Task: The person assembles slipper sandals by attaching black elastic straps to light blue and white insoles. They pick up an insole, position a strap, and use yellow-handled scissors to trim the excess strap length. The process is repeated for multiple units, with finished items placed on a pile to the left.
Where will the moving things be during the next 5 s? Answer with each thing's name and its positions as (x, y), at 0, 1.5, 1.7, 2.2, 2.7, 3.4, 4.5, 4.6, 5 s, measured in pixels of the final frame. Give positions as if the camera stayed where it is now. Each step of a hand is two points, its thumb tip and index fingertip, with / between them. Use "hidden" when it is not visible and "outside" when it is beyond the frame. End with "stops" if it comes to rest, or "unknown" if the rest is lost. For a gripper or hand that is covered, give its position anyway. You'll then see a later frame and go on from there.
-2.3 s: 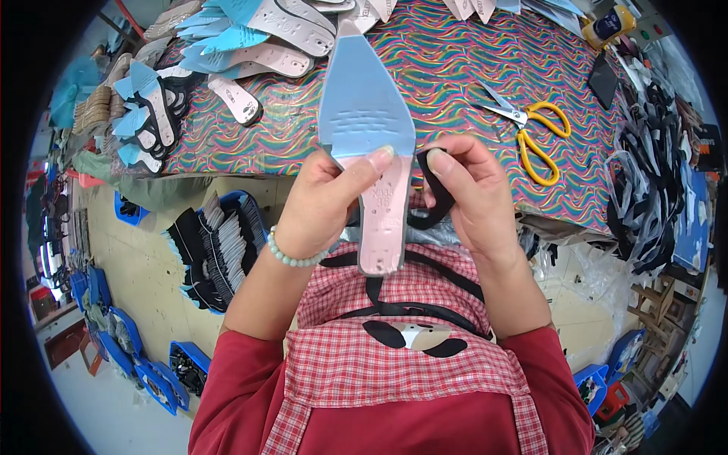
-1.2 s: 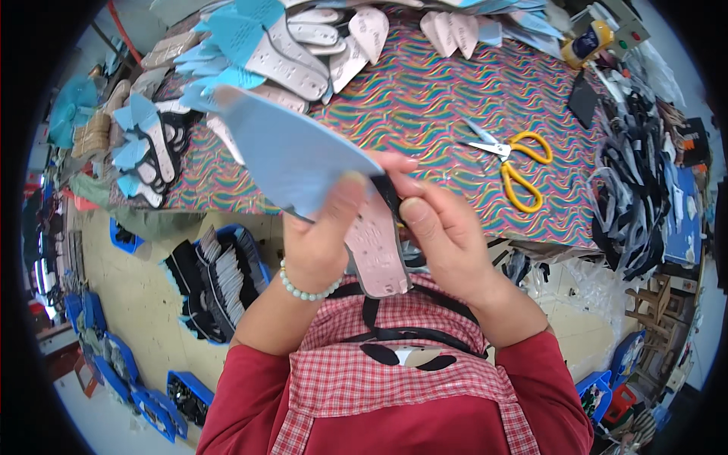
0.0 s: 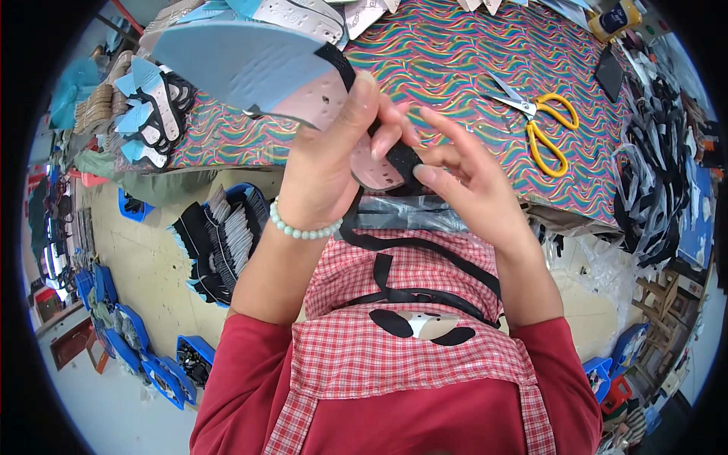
light blue and white insole: (298, 97) (379, 157) (377, 144) (363, 147) (363, 145) (284, 178) (370, 73) stops
yellow-handled scissors: (531, 111) (531, 111) (531, 111) (531, 111) (531, 111) (531, 111) (478, 167) (480, 168) (518, 122)
black elastic strap: (407, 165) (421, 162) (455, 172) (415, 172) (396, 162) (378, 224) (444, 72) (445, 88) (391, 160)
left hand: (355, 77)/(394, 107) (394, 145)/(407, 101) (399, 120)/(421, 115) (381, 126)/(409, 133) (388, 138)/(401, 143) (293, 223)/(311, 217) (385, 52)/(424, 53) (390, 65)/(426, 66) (393, 80)/(418, 88)
right hand: (427, 171)/(420, 124) (419, 167)/(430, 148) (408, 164)/(422, 152) (426, 163)/(416, 150) (403, 173)/(408, 175) (439, 198)/(421, 172) (451, 224)/(472, 135) (445, 209)/(471, 120) (534, 139)/(542, 108)

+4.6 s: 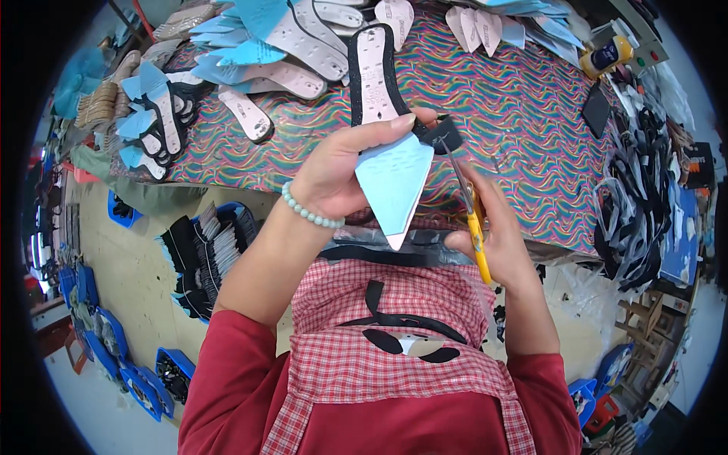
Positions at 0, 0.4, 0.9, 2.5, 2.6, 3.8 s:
light blue and white insole: (384, 131) (385, 124) (411, 177) (152, 99) (142, 95) hidden
yellow-handled scissors: (471, 210) (508, 167) (516, 162) stops
black elastic strap: (444, 134) (389, 198) (389, 198) (389, 198) (389, 198) (438, 209)
left hand: (400, 115)/(432, 118) (401, 128)/(420, 135) (404, 154)/(413, 148) (211, 133)/(178, 107) (189, 117)/(157, 103) outside
right hand: (437, 247)/(466, 166) (520, 183)/(530, 155) (448, 173)/(434, 144) (419, 104)/(441, 81) (416, 100)/(443, 82) (449, 188)/(430, 174)

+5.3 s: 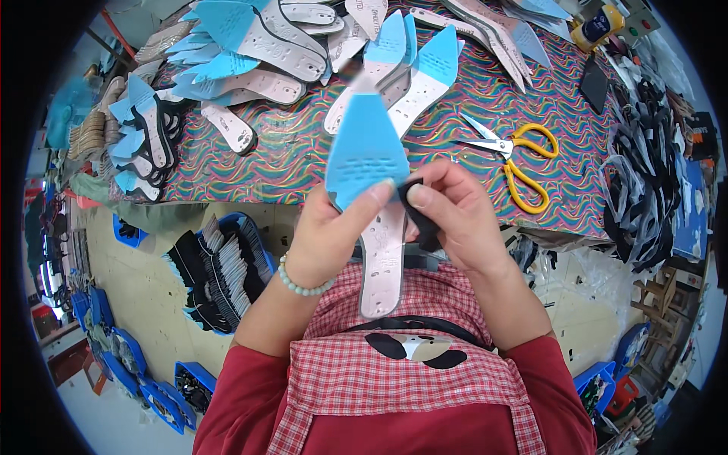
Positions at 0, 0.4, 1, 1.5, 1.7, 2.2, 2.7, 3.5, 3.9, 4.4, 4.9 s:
light blue and white insole: (373, 193) (373, 189) (310, 170) (368, 123) (371, 131) (284, 143) (292, 157) (383, 229) (366, 196) (354, 187) (354, 180)
black elastic strap: (421, 216) (419, 207) (392, 185) (435, 202) (414, 203) (401, 187) (383, 247) (448, 215) (434, 222) (403, 205) (395, 197)
left hand: (381, 185)/(396, 175) (386, 186)/(390, 170) (313, 138)/(363, 116) (399, 136)/(404, 123) (400, 158)/(414, 140) (330, 127)/(365, 161) (300, 128)/(361, 139) (398, 226)/(403, 210) (381, 156)/(399, 160) (370, 166)/(394, 175) (381, 173)/(398, 169)
right hand: (418, 190)/(412, 182) (415, 184)/(420, 173) (403, 175)/(389, 179) (409, 185)/(423, 185) (436, 169)/(444, 167) (427, 189)/(426, 146) (392, 207)/(398, 180) (453, 215)/(462, 197) (400, 212)/(415, 200) (419, 198)/(407, 194) (400, 209)/(394, 208)

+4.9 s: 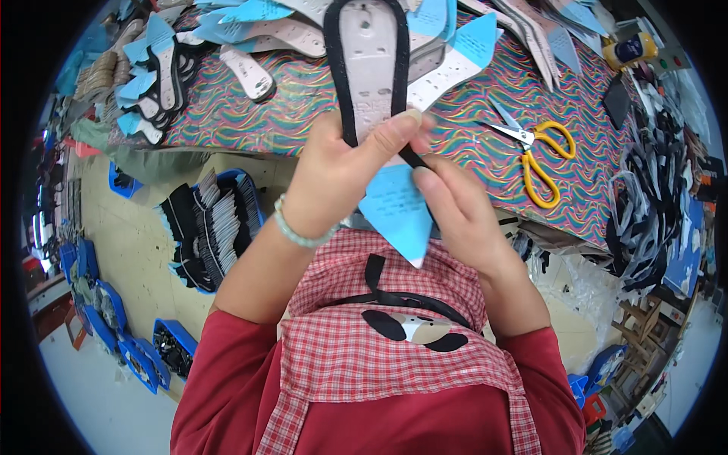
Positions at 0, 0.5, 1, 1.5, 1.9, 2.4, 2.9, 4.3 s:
light blue and white insole: (379, 136) (193, 164) (368, 94) (355, 110) (404, 119) (424, 150) (404, 189) (166, 54)
yellow-handled scissors: (528, 140) (528, 140) (528, 157) (446, 184) (545, 139) stops
black elastic strap: (416, 162) (318, 157) (433, 82) (406, 89) (348, 90) (348, 90) (348, 90) (460, 118)
left hand: (410, 132)/(425, 134) (203, 158)/(231, 138) (385, 74)/(412, 78) (363, 84)/(397, 86) (429, 137)/(442, 139) (454, 191)/(449, 174) (406, 140)/(448, 120) (277, 78)/(278, 56)
right hand: (420, 175)/(411, 176) (526, 163)/(538, 131) (529, 181)/(546, 145) (422, 221)/(450, 141) (519, 174)/(516, 165) (470, 138)/(453, 141) (430, 187)/(402, 222) (521, 138)/(482, 85)

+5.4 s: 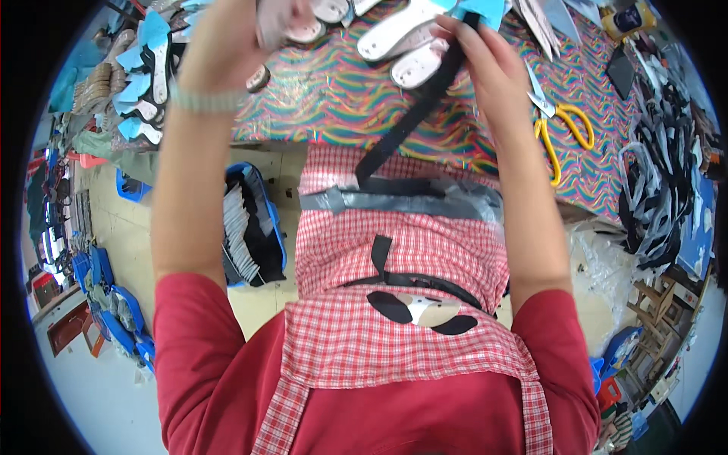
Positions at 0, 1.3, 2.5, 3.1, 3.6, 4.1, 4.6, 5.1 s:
light blue and white insole: (276, 17) (379, 120) (347, 61) (304, 84) (290, 92) (410, 160) (387, 143) (371, 151)
black elastic strap: (421, 108) (424, 152) (421, 146) (424, 143) (426, 144) (427, 149) (420, 159) (410, 175)
left hand: outside (405, 121)/(404, 97) (411, 95)/(414, 67) (358, 69)/(388, 107) (309, 52)/(355, 69) (412, 173)/(419, 148) (397, 112)/(415, 84) (363, 81)/(401, 104)
right hand: (459, 43)/(448, 29) (424, 131)/(430, 125) (445, 134)/(450, 121) (441, 132)/(439, 95) (408, 153)/(414, 128) (450, 166)/(447, 105) (417, 143)/(427, 126) (410, 179)/(427, 169)

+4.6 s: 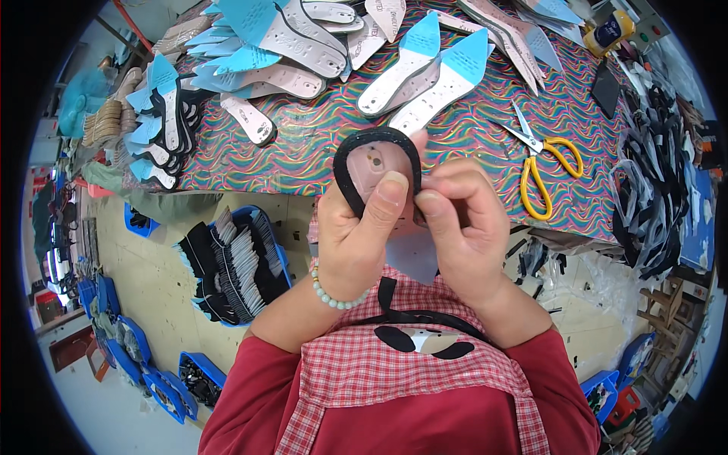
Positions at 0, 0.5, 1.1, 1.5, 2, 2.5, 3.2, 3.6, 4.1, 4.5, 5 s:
light blue and white insole: (392, 205) (379, 211) (371, 192) (383, 187) (366, 171) (377, 154) (411, 168) (393, 205) (164, 89) (177, 109) hidden
yellow-handled scissors: (537, 147) (537, 147) (537, 147) (537, 147) (538, 149) (493, 256) (534, 163) stops
black elastic strap: (421, 210) (414, 222) (419, 208) (419, 204) (449, 196) (439, 138) (430, 136) (430, 136) (430, 136) (466, 194) hidden
left hand: (400, 180)/(415, 150) (370, 151)/(403, 165) (385, 167)/(400, 179) (403, 178)/(415, 170) (375, 178)/(392, 176) (388, 136)/(415, 131) (432, 173)/(442, 165) (315, 119)/(416, 73) (162, 144)/(166, 116) (202, 153)/(207, 147) (294, 247)/(294, 238)
right hand: (417, 201)/(426, 186) (412, 229)/(427, 219) (440, 219)/(429, 216) (422, 222)/(419, 217) (535, 173)/(550, 138) (466, 280)/(488, 209) (517, 194)/(516, 177) (442, 221)/(448, 217) (447, 173)/(449, 150) (487, 224)/(488, 217) (373, 251)/(373, 243)

